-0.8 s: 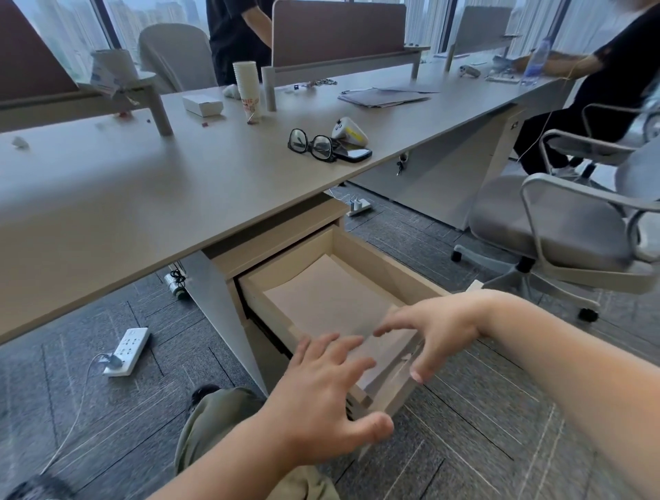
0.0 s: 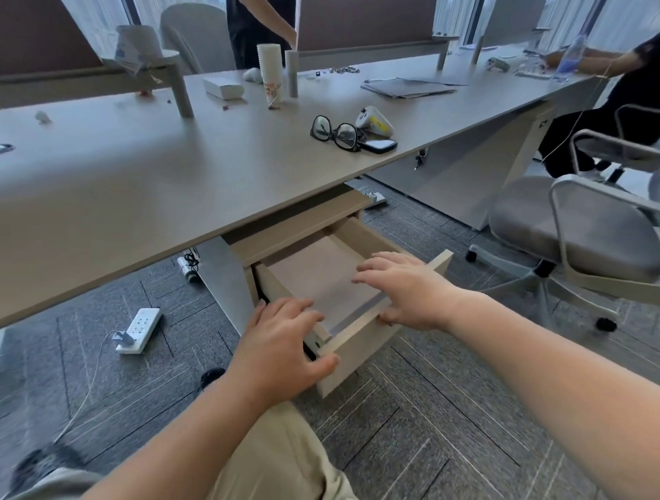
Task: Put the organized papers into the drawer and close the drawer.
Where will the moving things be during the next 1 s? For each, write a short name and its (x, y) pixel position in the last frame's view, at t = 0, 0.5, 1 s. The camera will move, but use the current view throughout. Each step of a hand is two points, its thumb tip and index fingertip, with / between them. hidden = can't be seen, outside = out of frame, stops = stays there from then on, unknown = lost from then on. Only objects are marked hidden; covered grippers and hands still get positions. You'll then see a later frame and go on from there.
light wooden drawer: (349, 297) (323, 284) (303, 269)
left hand: (340, 352)/(326, 308) (292, 301)/(273, 259) (265, 273)/(251, 241)
right hand: (378, 313)/(350, 271) (330, 273)/(306, 236) (296, 258)/(277, 227)

